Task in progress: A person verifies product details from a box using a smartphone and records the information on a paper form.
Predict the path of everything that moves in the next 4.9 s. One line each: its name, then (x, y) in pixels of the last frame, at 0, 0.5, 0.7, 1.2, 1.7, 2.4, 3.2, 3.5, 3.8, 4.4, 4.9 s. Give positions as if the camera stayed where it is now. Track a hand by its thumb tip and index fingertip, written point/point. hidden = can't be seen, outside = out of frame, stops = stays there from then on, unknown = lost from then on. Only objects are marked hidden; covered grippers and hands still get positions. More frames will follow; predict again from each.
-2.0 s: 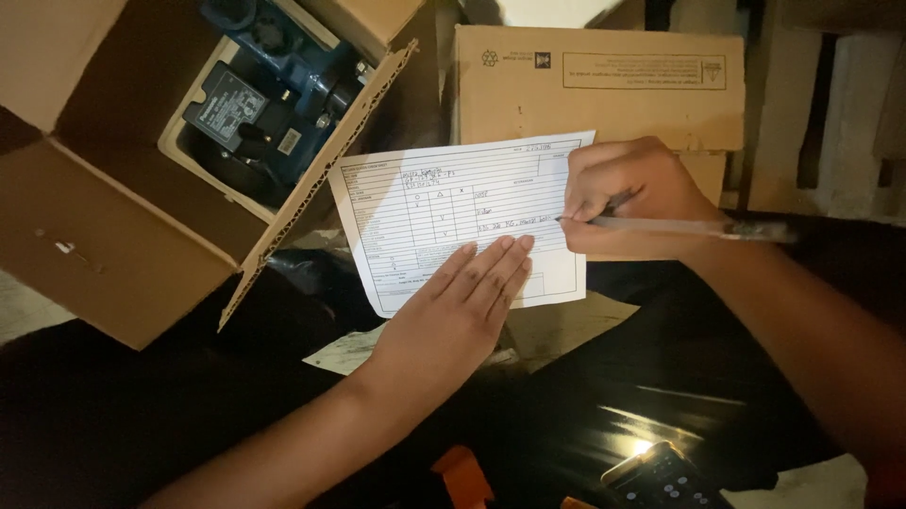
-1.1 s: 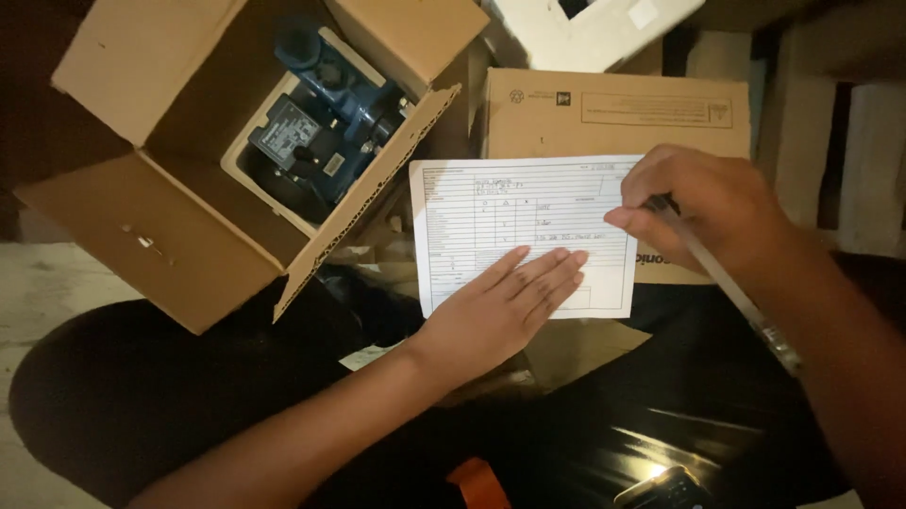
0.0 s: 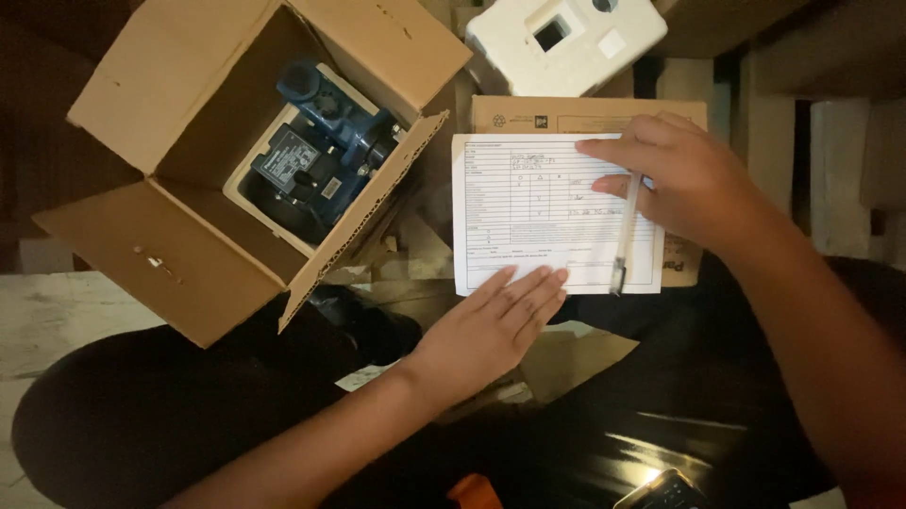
clear ballpoint pen: (628, 223) (682, 244) (668, 255) (613, 273) (605, 256) (604, 254) (627, 260) (618, 256) (618, 256) (804, 221) (802, 130)
handwritten paper form: (558, 215) (559, 211) (560, 212) (597, 206) (602, 206) (598, 205) (585, 205) (588, 207) (587, 207) (581, 208) (581, 212)
left hand: (526, 325)/(564, 292) (527, 311)/(557, 279) (525, 312)/(556, 280) (546, 308)/(570, 285) (547, 325)/(570, 297) (549, 320)/(570, 295) (533, 332)/(562, 297) (530, 326)/(563, 294) stops
right hand: (605, 183)/(586, 149) (589, 190)/(567, 190) (569, 226)/(573, 216) (519, 253)/(526, 251) (517, 243)/(534, 247) (516, 245)/(535, 247) (533, 248)/(551, 247) (531, 250)/(547, 252) (530, 251)/(546, 250) (710, 114)/(714, 119) (743, 90)/(775, 72)

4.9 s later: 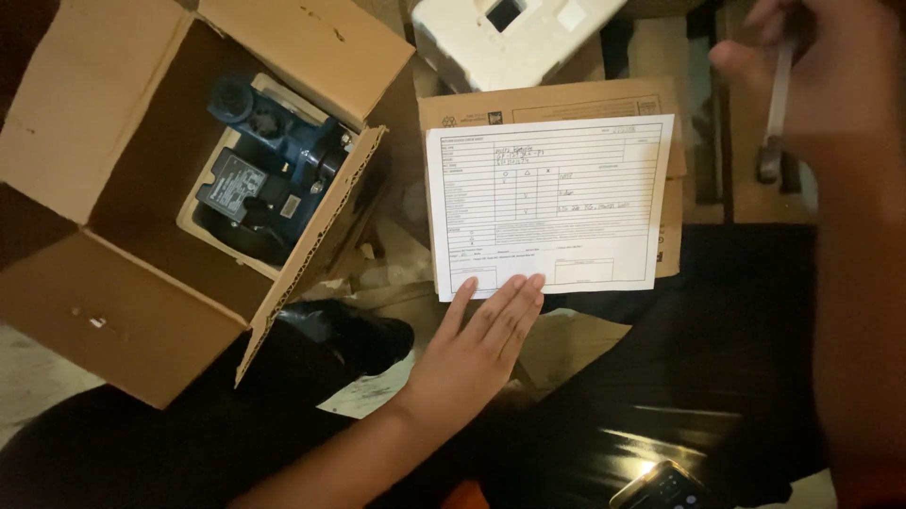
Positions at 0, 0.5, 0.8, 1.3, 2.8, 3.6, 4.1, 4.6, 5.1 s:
clear ballpoint pen: (780, 96) (703, 141) (703, 141) (704, 139) (705, 140) (748, 151) (799, 119) (839, 85) (824, 92)
handwritten paper form: (549, 208) (546, 209) (546, 209) (547, 209) (547, 208) (547, 207) (549, 208) (540, 325) (509, 432)
left hand: (504, 334)/(540, 293) (491, 331)/(540, 294) (503, 338)/(542, 295) (496, 330)/(542, 294) (502, 332)/(542, 294) (480, 281)/(423, 204) (442, 251)/(430, 227) (463, 328)/(466, 334) (455, 415)/(445, 415)
right hand: (713, 56)/(747, 33) (676, 132)/(689, 126) (675, 131)/(697, 123) (675, 130)/(692, 125) (675, 129)/(693, 127) (703, 178)/(701, 141) (686, 141)/(685, 153) (725, 71)/(691, 56) (714, 79)/(682, 59)

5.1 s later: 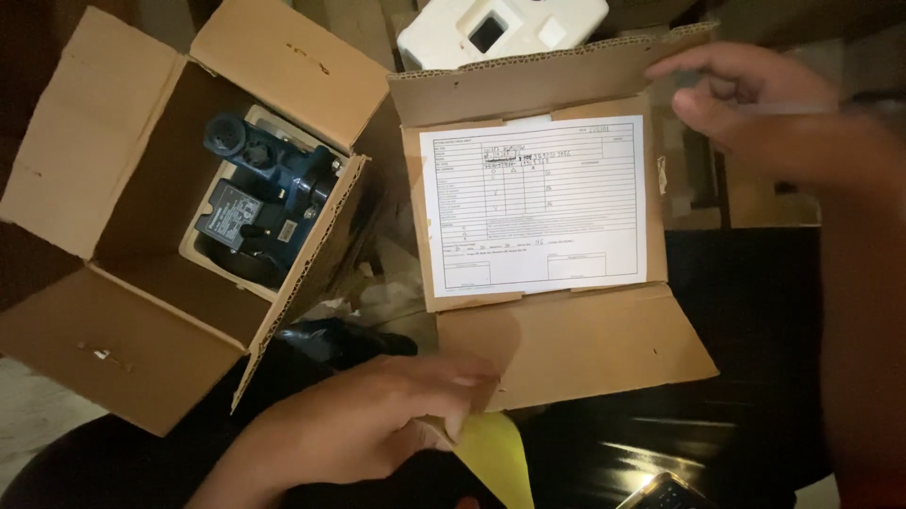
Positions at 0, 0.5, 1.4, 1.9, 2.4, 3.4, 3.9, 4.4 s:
clear ballpoint pen: (786, 107) (766, 133) (569, 237) (569, 240) (572, 239) (562, 245) stops
handwritten paper form: (493, 452) (482, 455) (444, 438) (441, 436) (439, 437) stops
Panasonic cardboard box: (538, 209) (536, 214) (536, 229) stops
left hand: (440, 437)/(428, 438) (434, 435)/(436, 436) (439, 384)/(424, 392) stops
right hand: (680, 100)/(650, 80) (648, 124)/(609, 113) (486, 253)/(501, 255) (492, 253)/(500, 257) (485, 254)/(504, 254) (479, 257)/(493, 259) (483, 256)/(499, 259) (485, 255)/(505, 256)

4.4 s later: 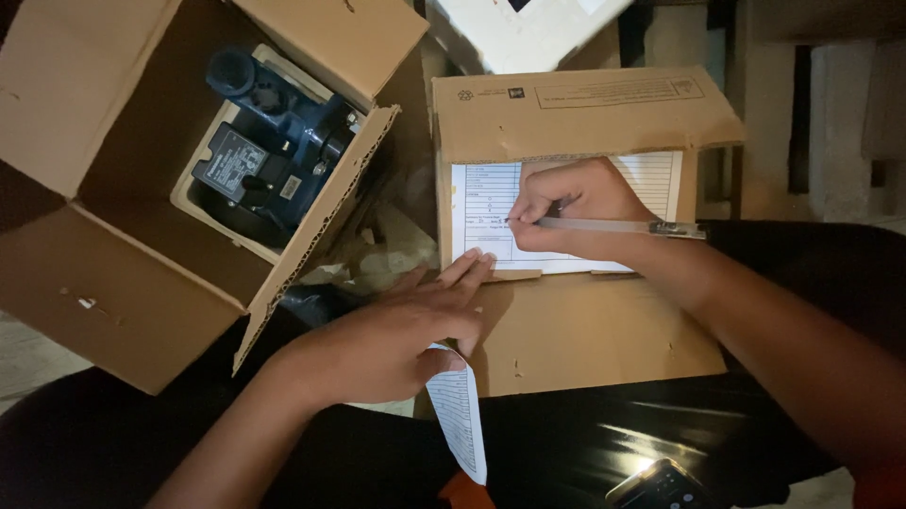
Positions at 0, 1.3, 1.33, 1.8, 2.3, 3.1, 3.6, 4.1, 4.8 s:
clear ballpoint pen: (606, 226) (687, 220) (701, 225) (836, 167) (717, 390) (697, 169) (714, 203) (756, 166) (757, 176)
handwritten paper form: (457, 413) (457, 408) (457, 408) (481, 401) (418, 419) (444, 235) (504, 261) (547, 211) (575, 213)
Panasonic cardboard box: (571, 208) (569, 206) (569, 206) (577, 202) (587, 211) (588, 188) (592, 180) stops
left hand: (458, 366)/(444, 366) (454, 366)/(439, 362) (454, 366)/(440, 363) (427, 374)/(414, 384) (365, 404)/(353, 415) (362, 230)/(344, 237) (447, 262)/(435, 248) (464, 254)/(441, 219) (475, 273)/(460, 238)
right hand: (518, 231)/(543, 233) (543, 196)/(569, 202) (554, 185)/(577, 192) (721, 120)/(688, 123) (643, 358)/(623, 329) (622, 150)/(647, 150) (639, 150)/(679, 163) (673, 148)/(737, 112) (699, 143)/(758, 116)

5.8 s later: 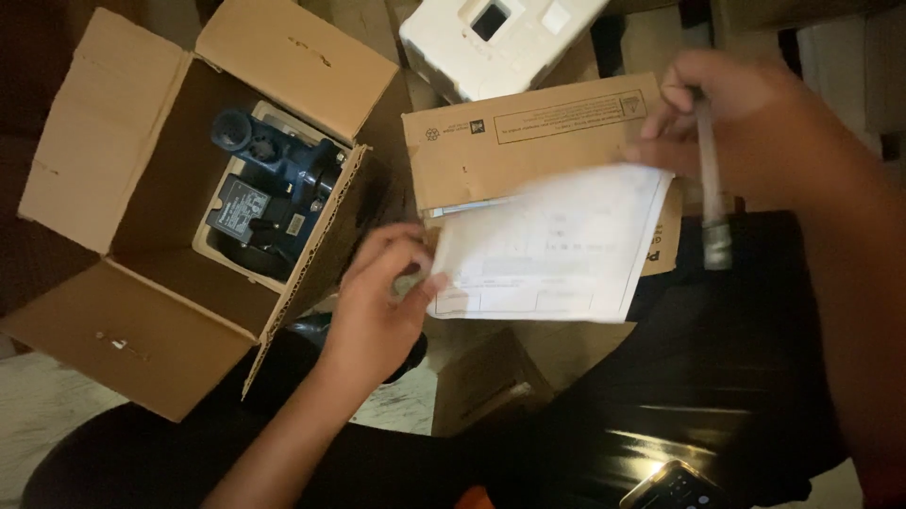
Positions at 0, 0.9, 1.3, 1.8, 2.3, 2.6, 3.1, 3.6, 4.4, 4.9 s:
clear ballpoint pen: (709, 177) (751, 135) (750, 136) (750, 136) (751, 136) (751, 137) (740, 112) (715, 133) (715, 134) (671, 212)
handwritten paper form: (549, 250) (477, 419) (483, 420) (482, 420) (479, 420) (481, 420) (481, 423) stops
left hand: (437, 285)/(426, 284) (435, 396)/(469, 399) (437, 391)/(467, 400) (434, 393)/(471, 396) (432, 392)/(469, 396) (440, 390)/(473, 394) (423, 388)/(442, 400) (427, 391)/(408, 401) (427, 393)/(409, 403) (422, 390)/(401, 405)
right hand: (637, 158)/(680, 133) (668, 82)/(760, 69) (671, 83)/(761, 69) (667, 80)/(757, 72) (664, 78)/(755, 67) (667, 78)/(754, 77) (674, 50)/(759, 38) (669, 35)/(735, 65) (668, 34)/(721, 63) (548, 155)/(516, 129)

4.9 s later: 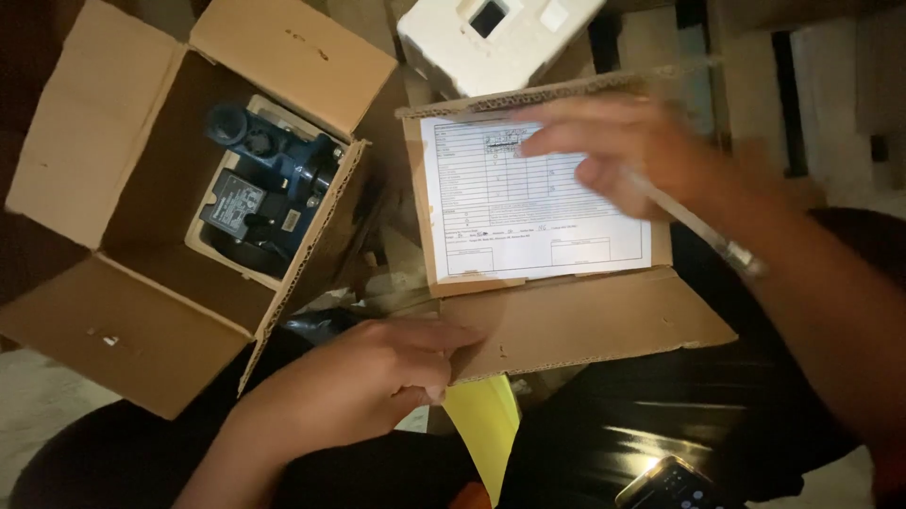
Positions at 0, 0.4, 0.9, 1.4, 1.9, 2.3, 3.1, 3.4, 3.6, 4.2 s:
clear ballpoint pen: (679, 212) (570, 185) (566, 199) (565, 199) (568, 197) (597, 200) (564, 242) (558, 234) (563, 240) (557, 230)
handwritten paper form: (486, 428) (470, 425) (469, 417) (471, 421) (475, 417) (462, 362) (373, 278) stops
paper form with crossed-out entries: (537, 191) (537, 191) (537, 191) (537, 191) (537, 191) (535, 202) (518, 212) stops
left hand: (427, 389)/(408, 404) (417, 382)/(397, 396) (431, 387)/(417, 389) (426, 386)/(406, 394) (415, 372)/(400, 382) (381, 330)/(429, 327) (428, 329)/(445, 313) stops
right hand: (557, 153)/(524, 127) (486, 223)/(481, 218) (486, 235)/(503, 231) (488, 237)/(503, 231) (492, 234)/(509, 230) (506, 217)/(512, 211) (472, 246)/(492, 247) (464, 247)/(493, 245) (471, 244)/(482, 247) (468, 250)/(493, 247)

